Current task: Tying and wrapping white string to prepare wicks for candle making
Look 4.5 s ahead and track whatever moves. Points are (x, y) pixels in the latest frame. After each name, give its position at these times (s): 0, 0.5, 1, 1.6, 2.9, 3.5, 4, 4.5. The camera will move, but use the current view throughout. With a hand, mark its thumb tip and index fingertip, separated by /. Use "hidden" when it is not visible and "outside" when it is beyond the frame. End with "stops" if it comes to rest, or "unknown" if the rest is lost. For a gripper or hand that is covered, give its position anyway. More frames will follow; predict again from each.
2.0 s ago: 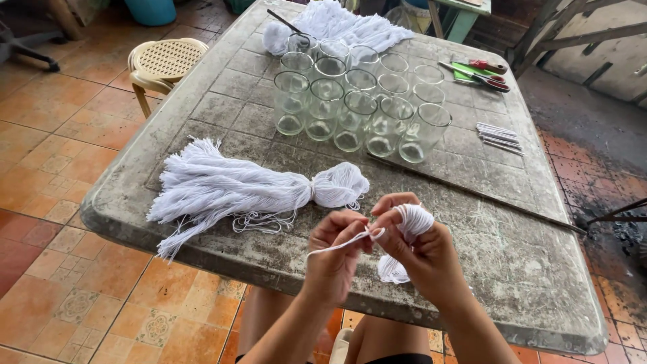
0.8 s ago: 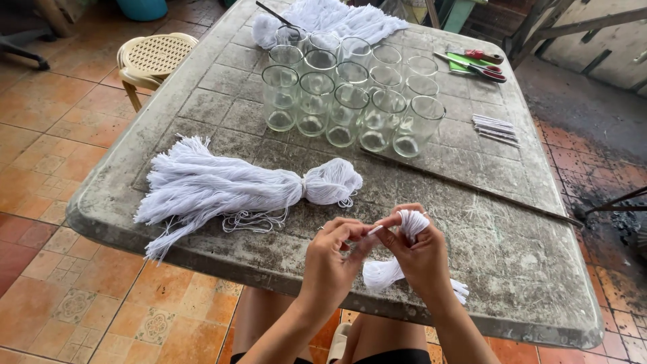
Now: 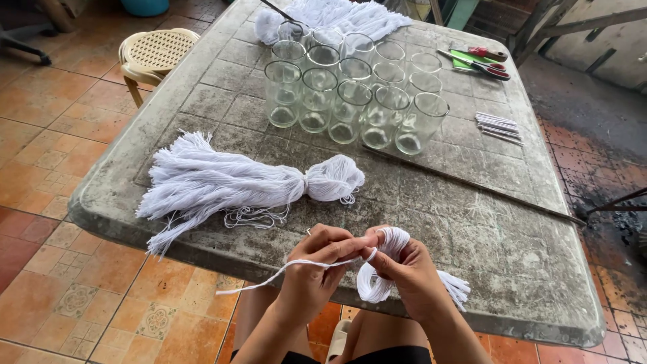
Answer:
small bunch of white string wicks: (389, 248) (398, 244) (385, 255) (379, 256) (383, 256) (384, 258) stops
white string strand: (308, 264) (371, 246) (353, 278) (359, 262) (352, 246) (352, 254) (347, 256) (347, 249)
left hand: (358, 253)/(369, 238) (376, 257)/(366, 243) (350, 242)/(354, 237) (354, 251)/(348, 252) (341, 251)/(338, 256) (342, 254)/(341, 257) (337, 250)/(337, 256) (331, 244)/(334, 250)
right hand: (365, 250)/(365, 249) (369, 245)/(369, 246) (373, 254)/(376, 252) (373, 247)/(362, 264) (361, 260)/(352, 265) (365, 256)/(356, 258) (358, 260)/(353, 266) (359, 260)/(357, 263)

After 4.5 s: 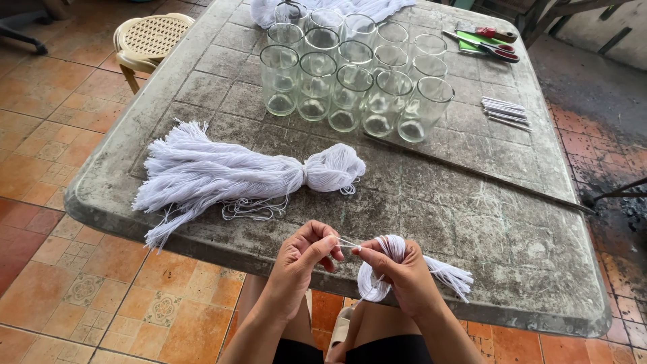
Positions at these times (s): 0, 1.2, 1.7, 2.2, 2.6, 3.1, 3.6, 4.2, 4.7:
small bunch of white string wicks: (389, 253) (379, 253) (442, 220) (405, 205) (385, 197) (418, 222) stops
white string strand: (348, 243) (362, 261) hidden hidden hidden hidden hidden hidden hidden
left hand: (332, 238)/(334, 244) (362, 210)/(352, 211) (411, 249)/(419, 259) (308, 186)/(308, 182) (345, 179)/(346, 167) (340, 179)/(343, 168) (331, 173)/(340, 165) (334, 176)/(337, 175) (337, 173)/(334, 172)
right hand: (360, 253)/(358, 256) (375, 219)/(366, 216) (497, 174)/(475, 169) unknown

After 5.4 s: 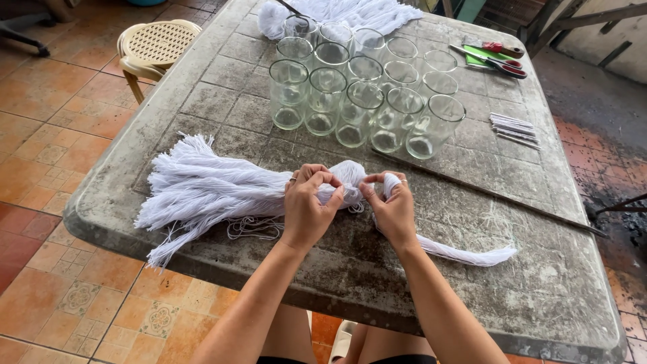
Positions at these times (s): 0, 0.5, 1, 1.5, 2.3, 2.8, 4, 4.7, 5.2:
small bunch of white string wicks: (425, 244) (419, 241) (418, 240) (392, 225) (552, 248) (523, 280) (456, 273) (448, 278) (448, 276)
white string strand: hidden hidden hidden (368, 188) (390, 259) (395, 263) (372, 272) (368, 284) (362, 282)
left hand: (341, 190)/(337, 189) (338, 188)/(334, 188) (339, 186)/(336, 187) (349, 213)/(332, 175) (486, 300)/(496, 227) (320, 239)/(316, 217) (332, 283)/(335, 280) (367, 260)/(365, 254) (332, 287)/(323, 277)
right hand: (361, 184)/(365, 182) (349, 189)/(350, 186) (351, 194)/(350, 171) (383, 184)/(385, 189) (545, 214)/(549, 215) (543, 222)/(557, 214) (387, 230)/(397, 232) (373, 255)/(377, 257) (367, 257)/(372, 248)

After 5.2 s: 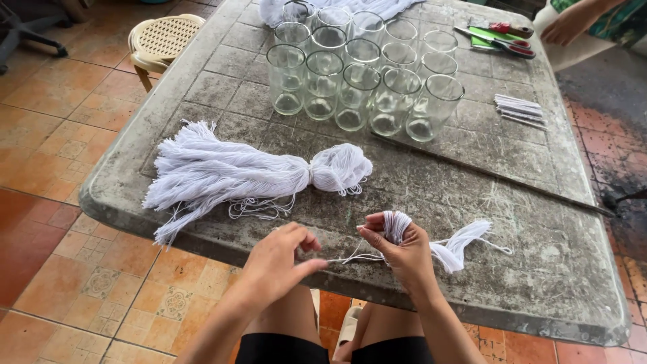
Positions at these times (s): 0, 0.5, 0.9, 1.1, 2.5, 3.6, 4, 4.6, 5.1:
small bunch of white string wicks: (439, 250) (430, 259) (433, 268) (433, 268) (465, 260) (423, 217) (398, 204) (424, 221) (417, 219)
white string strand: (356, 256) (350, 262) (348, 270) (345, 260) (355, 216) (359, 276) (368, 261) (329, 228) (332, 232)
left hand: (326, 260)/(318, 251) (341, 248)/(329, 247) (342, 257)/(330, 250) (344, 259)/(331, 249) (262, 210)/(252, 215) (378, 208)/(373, 207) (364, 206)/(359, 206) (367, 230)/(370, 225) (375, 228)/(375, 219)
right hand: (360, 232)/(366, 224) (344, 242)/(348, 240) (348, 254)/(350, 245) (347, 253)/(351, 237) (456, 219)/(464, 228) (383, 217)/(388, 216) (368, 213)/(373, 204) (387, 232)/(382, 229) (387, 224)/(386, 217)

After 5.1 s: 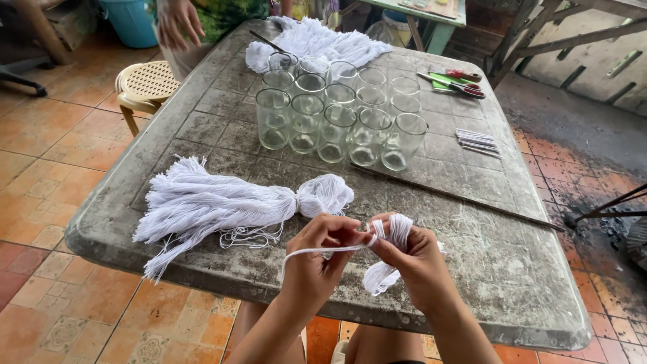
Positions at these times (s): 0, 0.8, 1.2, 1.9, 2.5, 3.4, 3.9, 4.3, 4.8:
white string strand: (323, 250) (363, 269) (361, 271) (362, 238) (362, 234) (365, 239) (368, 243) (361, 244) (364, 249)
left hand: (362, 243)/(361, 234) (363, 229)/(363, 230) (367, 241)/(372, 233) (347, 239)/(355, 229) (358, 235)/(358, 233) (364, 245)/(362, 247) (364, 245)/(369, 241) (358, 239)/(359, 249) (353, 240)/(347, 248)
right hand: (372, 241)/(370, 234) (370, 238)/(365, 224) (376, 236)/(371, 225) (375, 237)/(371, 236) (369, 242)/(360, 229) (368, 245)/(366, 242) (374, 244)/(372, 245) (368, 248)/(370, 252) (365, 264)/(368, 242)

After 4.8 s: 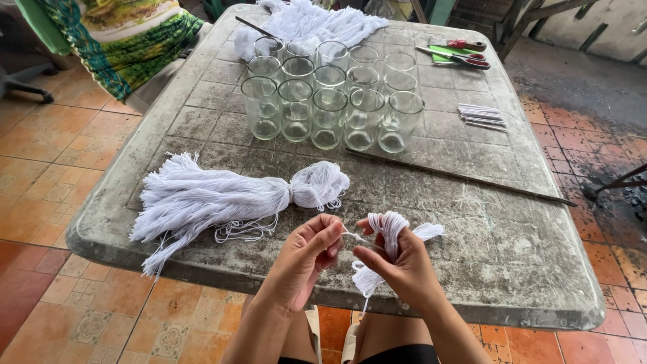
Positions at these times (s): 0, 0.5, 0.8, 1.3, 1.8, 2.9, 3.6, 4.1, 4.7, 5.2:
small bunch of white string wicks: (389, 231) (396, 233) (383, 244) (386, 248) (366, 261) (390, 249) (394, 240) (379, 246) (410, 258) (461, 230)
white string strand: (354, 236) (365, 212) (382, 206) (383, 218) (358, 219) (365, 233) (358, 230) (348, 236) (357, 223) (247, 157)
left hand: (340, 227)/(335, 235) (346, 231)/(346, 219) (374, 233)/(372, 234) (374, 232)/(372, 239) (359, 233)/(355, 235) (353, 249)/(353, 253) (341, 239)/(351, 233) (336, 224)/(342, 232) (293, 188)/(295, 196) (243, 121)/(240, 126)
right hand: (355, 250)/(359, 227) (369, 232)/(380, 243) (378, 222)/(358, 214) (396, 218)/(378, 215) (365, 236)/(360, 230) (364, 246)/(365, 246) (372, 238)/(361, 248) (360, 247)/(357, 253) (426, 254)/(415, 267) (497, 144)/(489, 157)

